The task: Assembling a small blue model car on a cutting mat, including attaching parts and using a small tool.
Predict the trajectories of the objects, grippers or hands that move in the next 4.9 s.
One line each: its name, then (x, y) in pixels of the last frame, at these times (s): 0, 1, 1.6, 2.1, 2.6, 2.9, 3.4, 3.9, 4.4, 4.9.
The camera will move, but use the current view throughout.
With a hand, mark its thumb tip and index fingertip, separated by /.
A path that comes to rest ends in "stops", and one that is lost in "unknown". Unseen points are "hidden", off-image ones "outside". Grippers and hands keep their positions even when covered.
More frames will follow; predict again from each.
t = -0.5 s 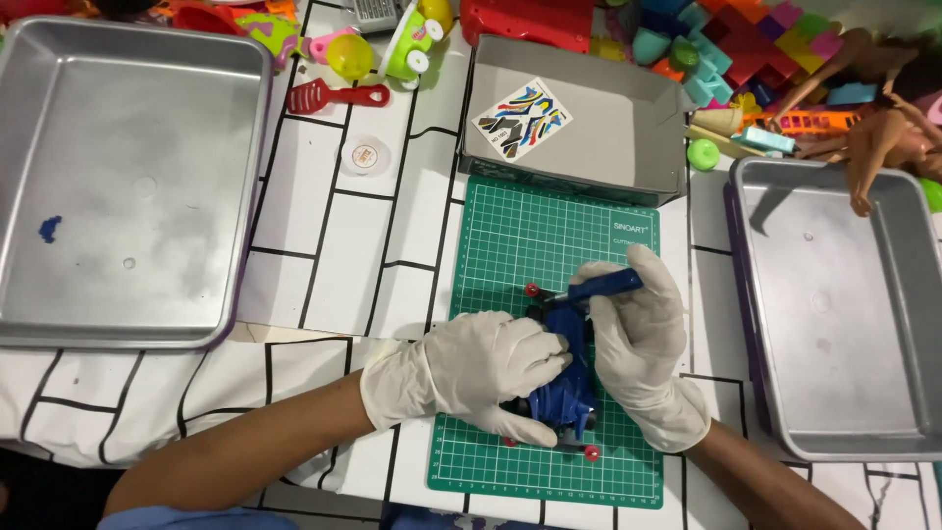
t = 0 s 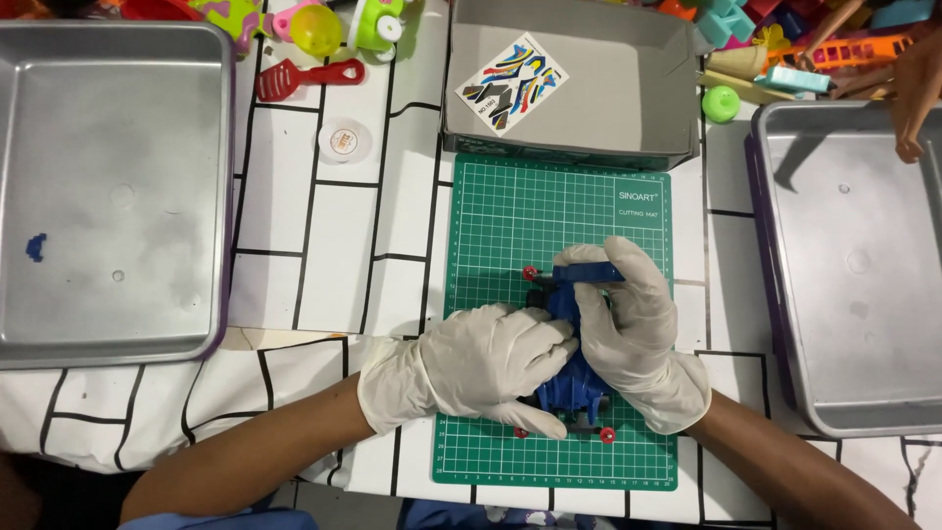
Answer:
blue-handled screwdriver: (580, 274) (575, 275) (571, 269) (572, 272) (568, 283) (599, 282) (642, 299) (537, 254) (143, 271) (194, 295)
left hand: (564, 448)/(561, 339) (576, 438)/(568, 341) (574, 434)/(562, 347) (587, 432)/(549, 352) (581, 437)/(550, 357) (578, 440)/(555, 360) (612, 345)/(593, 332) (553, 251)/(549, 266) (153, 262)/(159, 302) (201, 285)/(173, 307)
right hand: (587, 283)/(614, 246) (577, 285)/(586, 251) (570, 276)/(582, 244) (567, 276)/(580, 248) (546, 281)/(556, 259) (584, 274)/(586, 252) (647, 332)/(645, 287) (651, 370)/(579, 323) (675, 322)/(640, 291) (670, 321)/(635, 300)

